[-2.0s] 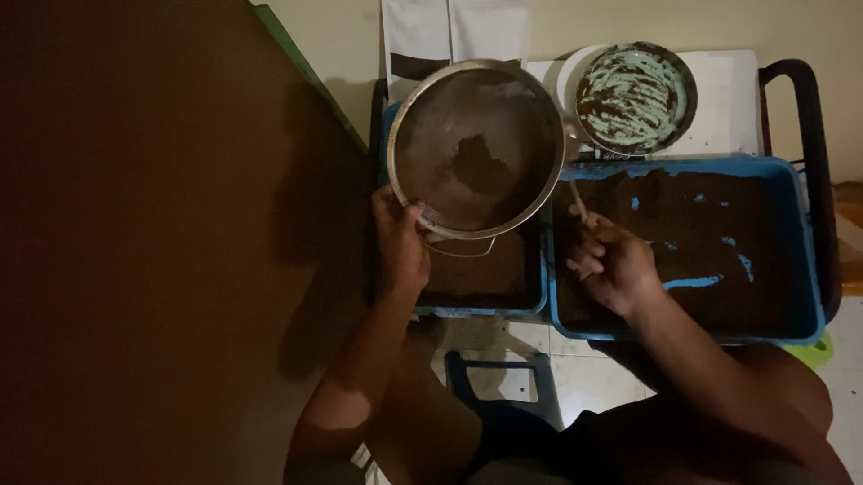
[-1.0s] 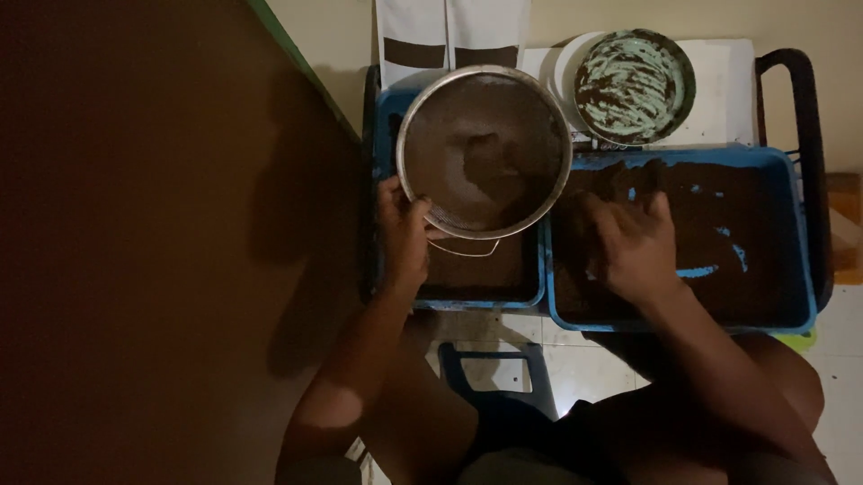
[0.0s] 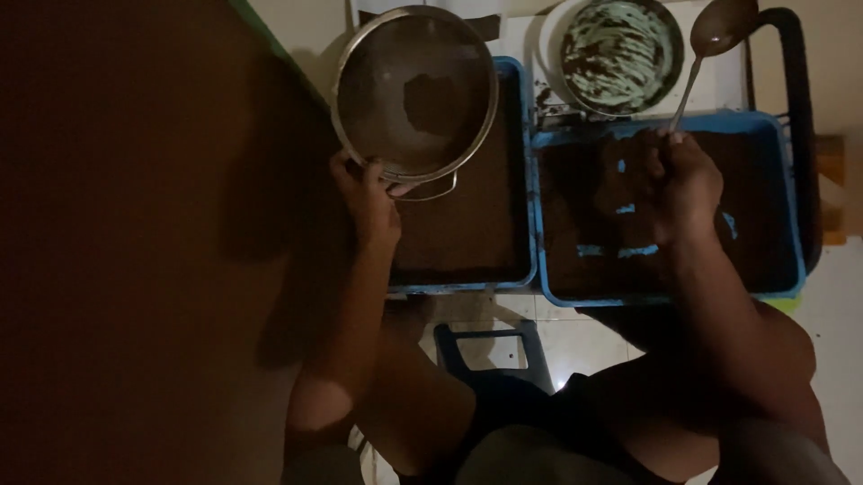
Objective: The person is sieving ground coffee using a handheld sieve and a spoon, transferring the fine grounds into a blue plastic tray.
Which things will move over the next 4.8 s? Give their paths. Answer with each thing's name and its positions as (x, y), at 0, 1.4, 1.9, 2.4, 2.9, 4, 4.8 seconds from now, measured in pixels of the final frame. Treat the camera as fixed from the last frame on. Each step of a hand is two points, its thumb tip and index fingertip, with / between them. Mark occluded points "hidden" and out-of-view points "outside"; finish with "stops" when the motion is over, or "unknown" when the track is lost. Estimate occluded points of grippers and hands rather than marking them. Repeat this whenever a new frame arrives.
round metal mesh sieve: (415, 94) (420, 126) (427, 130) (398, 118) (401, 117) (438, 140) (436, 135)
metal spoon: (693, 75) (607, 200) (567, 178) (525, 126) (486, 101) (556, 136) (520, 76)
left hand: (378, 166)/(356, 146) (376, 180)/(351, 168) (382, 183)/(359, 173) (360, 167)/(330, 161) (360, 167)/(334, 163) (382, 178)/(360, 165) (386, 191)/(370, 176)
right hand: (673, 135)/(662, 136) (632, 218)/(629, 221) (575, 203)/(579, 194) (529, 150)/(535, 141) (505, 131)/(481, 112) (562, 174)/(569, 168) (586, 131)/(569, 88)

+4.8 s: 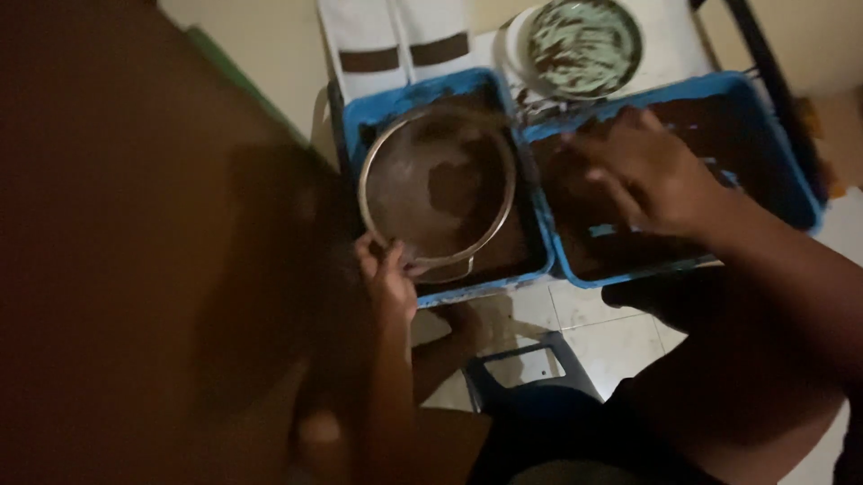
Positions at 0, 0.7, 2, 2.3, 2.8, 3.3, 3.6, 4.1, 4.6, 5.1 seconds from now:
round metal mesh sieve: (437, 186) (427, 188) (432, 199) (437, 200) (427, 197) (438, 208) (430, 203) (426, 199) (448, 198) (440, 185)
metal spoon: (519, 129) (475, 191) (467, 192) (483, 201) (463, 182) (447, 205) (456, 194) (476, 191) (463, 171) (513, 148)
left hand: (398, 250)/(379, 237) (395, 250)/(369, 243) (392, 263)/(372, 245) (394, 264)/(371, 244) (382, 261)/(362, 240) (390, 266)/(367, 240) (384, 262)/(363, 242) (386, 261)/(362, 241) (402, 255)/(377, 241) (401, 250)/(381, 232)
right hand: (594, 169)/(572, 135) (534, 222)/(524, 208) (546, 206)/(516, 186) (581, 211)/(546, 193) (555, 194)/(507, 173) (519, 199)/(486, 190) (541, 196)/(501, 183) (560, 197)/(554, 193) (529, 175)/(508, 169) (598, 170)/(587, 156)

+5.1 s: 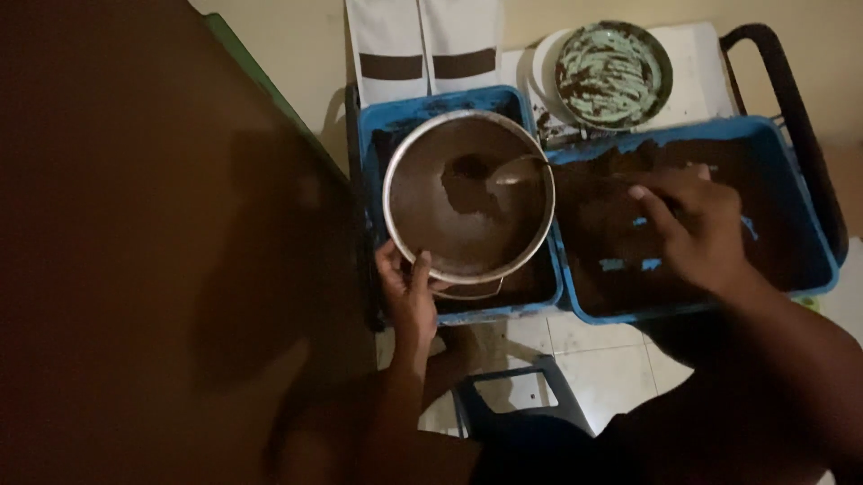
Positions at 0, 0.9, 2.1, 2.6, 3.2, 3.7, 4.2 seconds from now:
round metal mesh sieve: (469, 197) (488, 199) (503, 213) (490, 206) (491, 200) stops
metal spoon: (553, 167) (558, 186) (541, 207) (529, 183) (535, 161) (527, 187) (548, 182)
left hand: (425, 258)/(404, 239) (448, 264)/(419, 239) (449, 265)/(426, 240) (442, 261)/(417, 236) stops
right hand: (640, 197)/(630, 182) (645, 184)/(639, 188) (573, 238)/(569, 233) (586, 233)/(565, 211) (598, 222)/(572, 210) (583, 222)/(555, 196) (598, 226)/(590, 202)

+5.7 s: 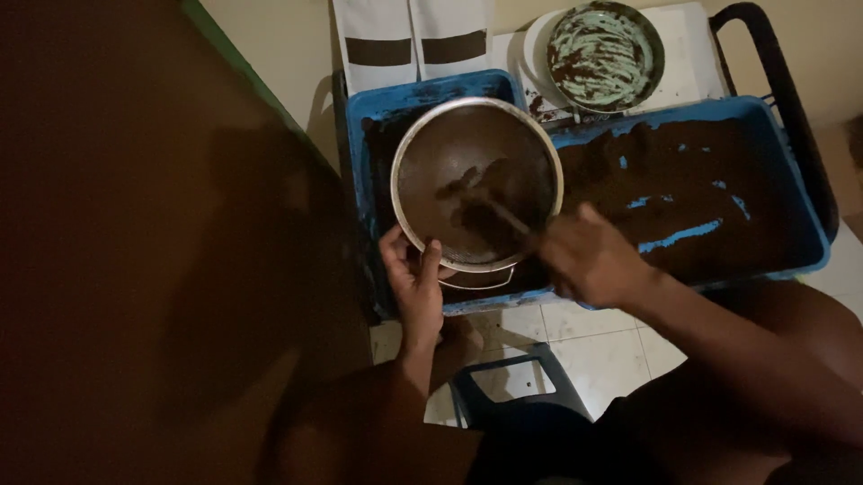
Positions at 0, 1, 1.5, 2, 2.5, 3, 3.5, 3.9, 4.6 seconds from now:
metal spoon: (502, 213) (538, 161) (503, 198) (514, 210) (528, 168) (532, 156) (501, 198) (522, 174) (528, 162)
right hand: (547, 265)/(538, 245) (578, 236)/(556, 206) (562, 249)/(538, 229) (567, 242)/(544, 237) (588, 216)/(563, 200) (581, 209)/(559, 181) (552, 263)/(532, 234) (590, 261)/(559, 216) (583, 225)/(568, 195)

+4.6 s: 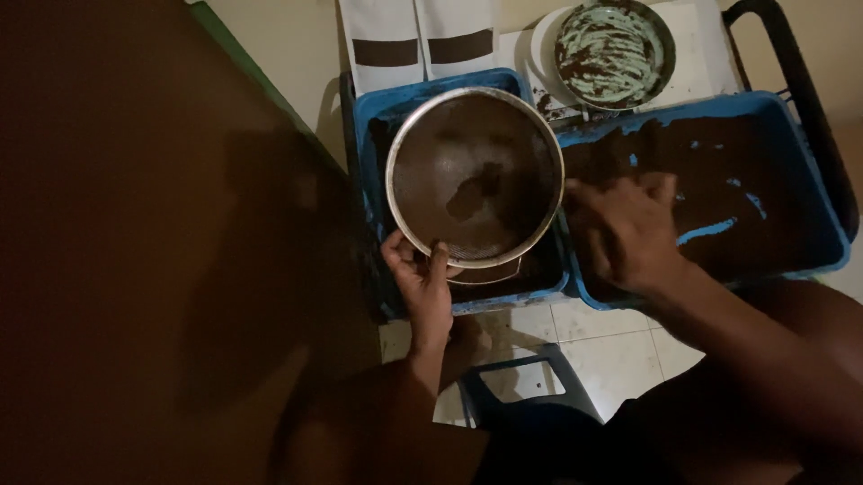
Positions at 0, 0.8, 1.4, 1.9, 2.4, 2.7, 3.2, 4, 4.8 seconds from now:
metal spoon: (530, 156) (526, 169) (514, 175) (522, 177) (525, 186) (504, 203) (528, 178) (533, 161) (513, 173)
right hand: (587, 220)/(571, 189) (570, 219)/(545, 193) (586, 234)/(546, 194) (580, 224)/(547, 203) (558, 221)/(561, 203) (546, 243)/(530, 232) (583, 231)/(560, 224) (584, 201)/(569, 174) (597, 195)/(574, 187)

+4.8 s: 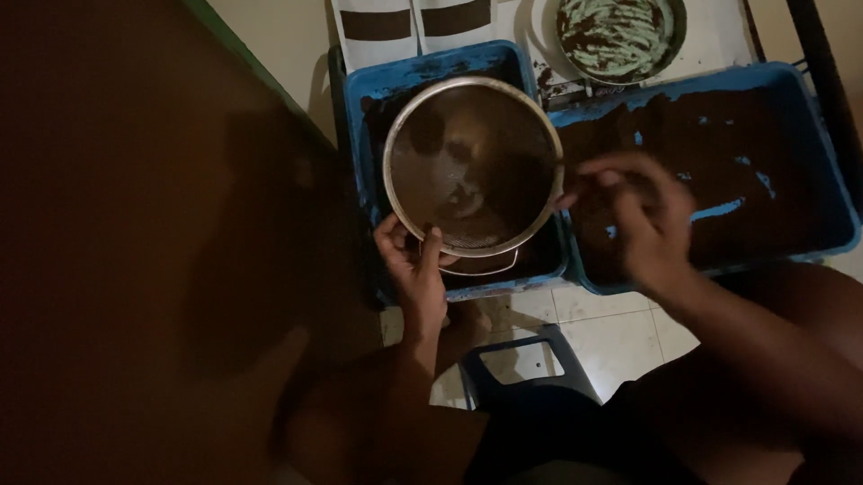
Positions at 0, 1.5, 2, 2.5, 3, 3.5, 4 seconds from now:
metal spoon: (512, 155) (520, 175) (539, 149) (512, 178) (499, 206) (514, 213) (500, 217)
right hand: (600, 178)/(576, 169) (577, 228)/(556, 208) (577, 202)/(568, 184) (555, 226)/(531, 213) (534, 257)/(540, 249) (562, 267)/(546, 261) (539, 245)/(549, 247)

